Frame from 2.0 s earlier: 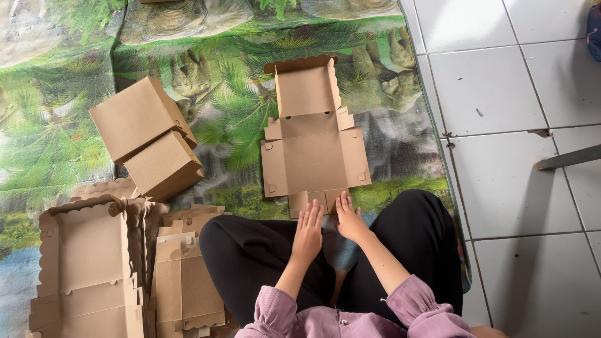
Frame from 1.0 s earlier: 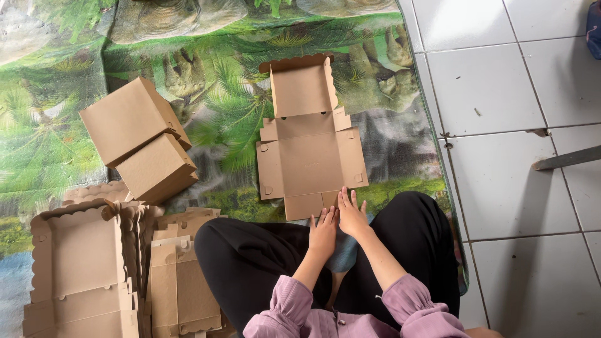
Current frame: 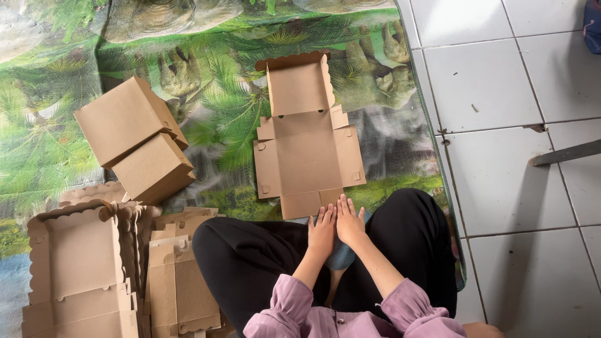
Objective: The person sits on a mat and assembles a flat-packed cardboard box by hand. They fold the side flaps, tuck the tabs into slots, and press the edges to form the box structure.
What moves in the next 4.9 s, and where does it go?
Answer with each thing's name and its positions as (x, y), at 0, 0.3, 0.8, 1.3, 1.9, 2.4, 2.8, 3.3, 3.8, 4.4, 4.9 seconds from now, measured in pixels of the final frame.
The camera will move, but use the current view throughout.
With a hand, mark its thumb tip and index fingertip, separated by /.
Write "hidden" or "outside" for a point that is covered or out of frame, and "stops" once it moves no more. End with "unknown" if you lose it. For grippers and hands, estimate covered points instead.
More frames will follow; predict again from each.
left hand: (327, 229)/(335, 209) (328, 229)/(336, 208) (327, 230)/(336, 208) (327, 229)/(336, 208) (329, 225)/(336, 208) (324, 241)/(335, 209) (324, 240)/(334, 211) (316, 227)/(329, 214) (289, 216)/(293, 209) (285, 224)/(264, 215) (282, 211)/(279, 204)
right hand: (347, 227)/(340, 201) (348, 228)/(340, 205) (348, 228)/(340, 205) (348, 230)/(340, 208) (346, 225)/(339, 200) (343, 216)/(337, 191) (344, 224)/(338, 196) (345, 230)/(339, 209) (346, 240)/(342, 214) (343, 233)/(343, 208) (346, 228)/(352, 204)

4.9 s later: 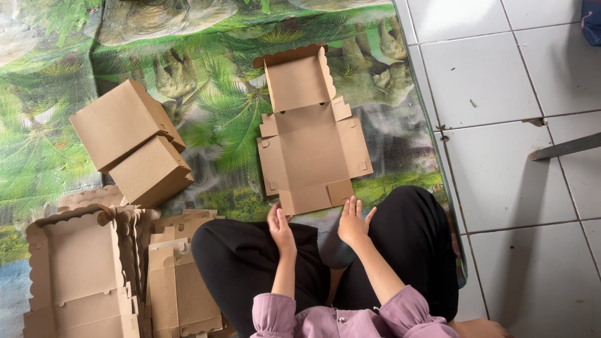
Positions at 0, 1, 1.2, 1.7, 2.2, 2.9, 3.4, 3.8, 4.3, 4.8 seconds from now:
unfolded brown cardboard box with scalloped lid: (308, 131) (308, 131) (307, 130) (307, 128) (306, 130) (307, 131) (307, 131) (306, 131) (306, 131) (307, 143)
left hand: (279, 210)/(275, 204) (304, 236)/(300, 216) (303, 234)/(301, 218) (303, 235)/(300, 217) (299, 235)/(301, 218) (294, 229)/(299, 219) (292, 225)/(297, 216) (297, 226)/(296, 205) (300, 226)/(295, 204) (297, 217)/(296, 210)
right hand: (344, 226)/(349, 202) (313, 222)/(296, 206) (310, 222)/(294, 205) (302, 212)/(290, 195) (301, 215)/(289, 199) (313, 229)/(298, 216) (368, 193)/(357, 183) (344, 209)/(337, 185) (347, 204)/(340, 189) (352, 204)/(339, 200)

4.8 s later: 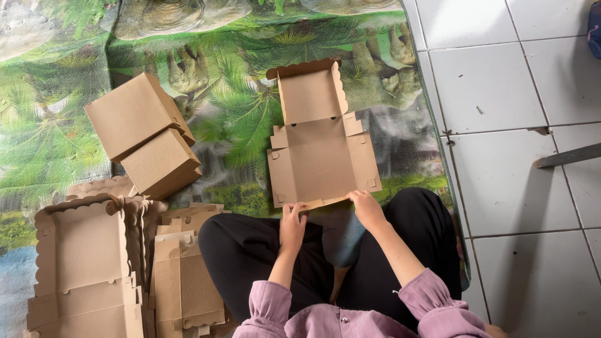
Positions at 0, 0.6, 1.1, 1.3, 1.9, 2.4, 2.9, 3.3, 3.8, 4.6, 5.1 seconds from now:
right hand: (359, 203)/(346, 199) (359, 202)/(348, 200) (353, 196)/(348, 198) (350, 194)/(350, 197) (345, 198)/(339, 190) (335, 215)/(319, 197) (328, 224)/(313, 203) (325, 233)/(311, 211) (329, 235)/(318, 206) (348, 211)/(345, 181) (336, 221)/(330, 196)

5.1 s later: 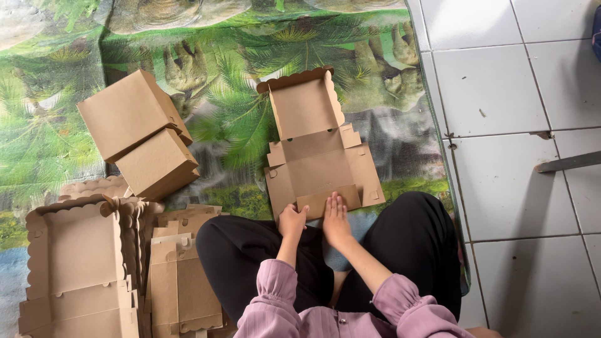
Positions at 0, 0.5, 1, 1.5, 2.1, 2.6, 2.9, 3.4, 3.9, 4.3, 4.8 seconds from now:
left hand: (306, 208)/(299, 211) (303, 214)/(296, 207) (306, 225)/(306, 206) (306, 224)/(307, 206) (304, 230)/(306, 206) (300, 218)/(297, 210) (294, 223)/(304, 211) (297, 217)/(296, 206) (324, 231)/(314, 209) (331, 239)/(335, 218) (333, 238)/(334, 216)
right hand: (335, 224)/(330, 199) (317, 232)/(313, 210) (325, 233)/(311, 209) (332, 235)/(316, 210) (350, 211)/(344, 181) (347, 210)/(360, 175) (351, 216)/(345, 206) (352, 225)/(340, 205) (341, 236)/(340, 207) (341, 225)/(340, 202) (364, 203)/(377, 185)

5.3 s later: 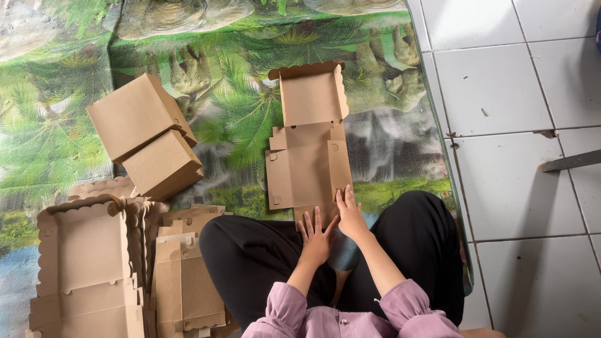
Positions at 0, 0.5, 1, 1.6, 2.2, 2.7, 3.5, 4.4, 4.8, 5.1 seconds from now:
left hand: (336, 237)/(338, 216) (335, 238)/(338, 215) (343, 252)/(338, 215) stops
right hand: (343, 220)/(338, 191) (341, 217)/(343, 189) (352, 199)/(343, 172) (350, 180)/(342, 156) (345, 169)/(341, 146) (346, 165)/(342, 143) (349, 194)/(346, 168) (354, 229)/(350, 203) (351, 228)/(350, 198) (350, 222)/(347, 194)

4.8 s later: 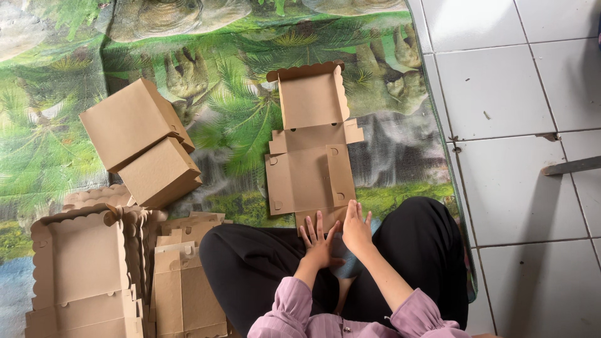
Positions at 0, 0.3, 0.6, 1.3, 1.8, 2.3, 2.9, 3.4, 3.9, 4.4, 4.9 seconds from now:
unfolded brown cardboard box with scalloped lid: (316, 149) (316, 149) (316, 149) (317, 149) (316, 149) (316, 149) (317, 149) (320, 153) (333, 158) stops
left hand: (345, 263)/(338, 221) (345, 263)/(338, 221) (346, 263)/(338, 220) (346, 263)/(338, 221) (347, 263)/(338, 220) (347, 262)/(338, 220) (347, 263)/(339, 220) (348, 266)/(339, 226) (343, 263)/(346, 232) (327, 246)/(327, 226) (306, 235)/(298, 219)
right hand: (352, 233)/(351, 202) (350, 227)/(348, 199) (350, 216)/(347, 187) (350, 193)/(344, 166) (349, 180)/(343, 156) (350, 174)/(344, 150) (346, 195)/(341, 175) (347, 215)/(343, 195) (340, 227)/(353, 203) (329, 227)/(354, 201) (328, 229)/(354, 200)

